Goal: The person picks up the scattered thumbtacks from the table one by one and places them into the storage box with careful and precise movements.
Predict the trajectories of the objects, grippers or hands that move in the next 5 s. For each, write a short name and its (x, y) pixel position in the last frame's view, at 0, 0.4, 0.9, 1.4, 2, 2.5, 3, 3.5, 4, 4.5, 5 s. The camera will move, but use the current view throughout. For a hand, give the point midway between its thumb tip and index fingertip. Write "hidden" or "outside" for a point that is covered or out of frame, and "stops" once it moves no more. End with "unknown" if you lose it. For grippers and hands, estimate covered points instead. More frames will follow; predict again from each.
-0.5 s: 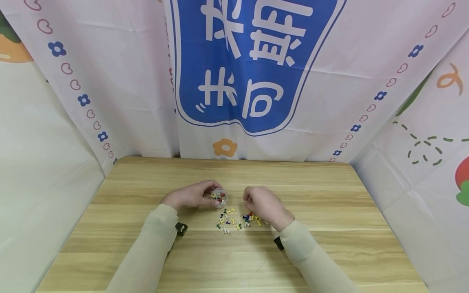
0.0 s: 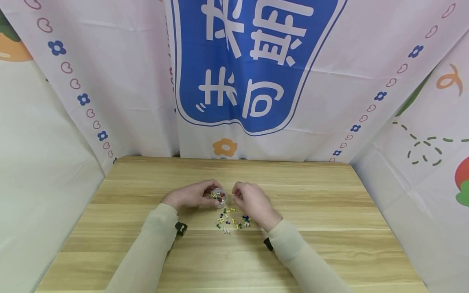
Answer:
pale thumbtack: (232, 195) (225, 193) (222, 192) hidden hidden hidden hidden hidden hidden hidden hidden
white thumbtack: (266, 223) (266, 223) (266, 223) (266, 223) (266, 223) (265, 222) (264, 221) (263, 219) (254, 211) (244, 202) (233, 195)
right hand: (227, 196) (220, 193) (217, 192) (230, 195) (248, 205) (258, 216) (259, 223) (259, 221) (251, 211) (238, 202) (228, 196)

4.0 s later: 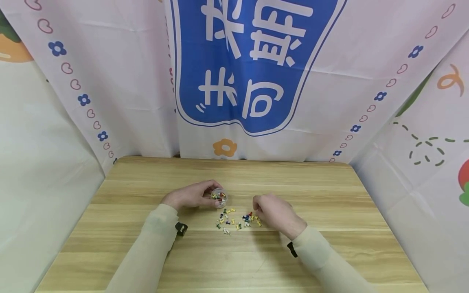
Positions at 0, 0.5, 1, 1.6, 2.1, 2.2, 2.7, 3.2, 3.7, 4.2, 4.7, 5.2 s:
white thumbtack: (254, 212) (244, 202) (233, 195) (224, 191) (224, 192) hidden hidden hidden hidden hidden hidden hidden
yellow thumbtack: hidden hidden hidden hidden hidden hidden (261, 218) (261, 218) (261, 218) (261, 217) (260, 214) (249, 205)
right hand: (251, 212) (238, 202) (228, 197) (219, 193) (220, 193) (223, 193) (237, 199) (249, 209) (258, 216) (259, 220) (256, 215) (244, 206)

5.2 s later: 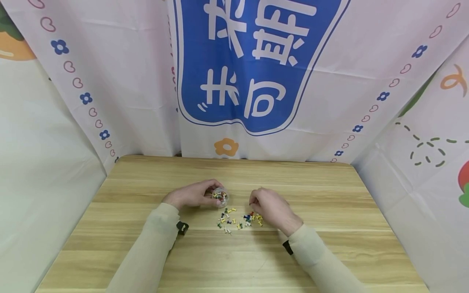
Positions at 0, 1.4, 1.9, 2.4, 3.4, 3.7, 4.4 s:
yellow thumbtack: (250, 205) (224, 194) hidden hidden hidden hidden hidden
right hand: (245, 206) (218, 194) (226, 195) (242, 198) (256, 215) stops

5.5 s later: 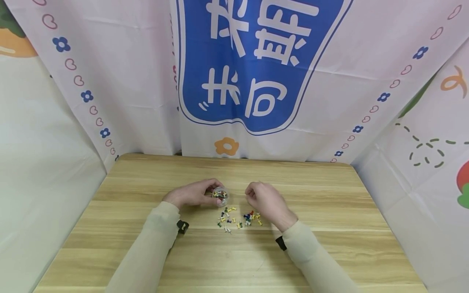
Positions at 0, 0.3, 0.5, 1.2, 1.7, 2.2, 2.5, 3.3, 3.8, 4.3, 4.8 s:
yellow thumbtack: (247, 196) (240, 192) (236, 190) (224, 192) hidden hidden hidden hidden hidden hidden hidden
yellow thumbtack: (260, 222) (260, 222) (260, 222) (260, 222) (260, 222) (260, 222) (260, 222) (260, 222) (257, 219) (252, 214) (244, 204)
right hand: (240, 197) (234, 193) (230, 192) (218, 192) (223, 195) (237, 201) (246, 206) (254, 221) (255, 222) (249, 214) (239, 203)

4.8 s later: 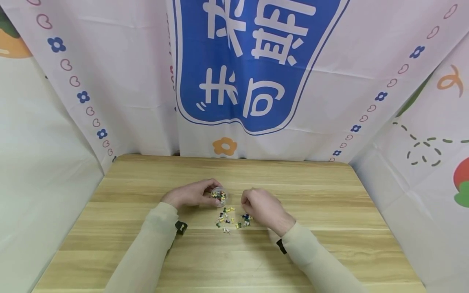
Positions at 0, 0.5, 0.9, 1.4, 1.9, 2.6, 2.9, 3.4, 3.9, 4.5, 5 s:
yellow thumbtack: (243, 204) (234, 195) (228, 193) (224, 192) (222, 193) hidden hidden hidden hidden hidden hidden
right hand: (237, 204) (228, 194) (224, 193) (218, 192) (216, 194) (233, 194) (243, 200) (251, 210) (252, 214) stops

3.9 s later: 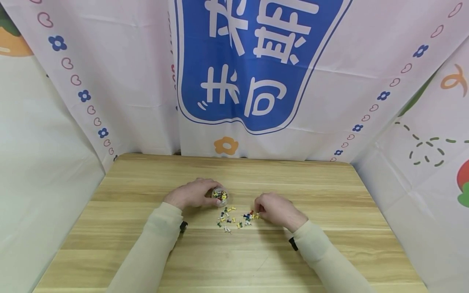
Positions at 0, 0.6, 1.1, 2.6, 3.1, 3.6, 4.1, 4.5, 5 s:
white thumbtack: (258, 213) (259, 213) (259, 213) (244, 201) (234, 194) (226, 192) (225, 196) stops
right hand: (253, 214) (254, 214) (254, 215) (239, 201) (227, 195) (220, 192) (225, 194) (237, 200) (248, 208)

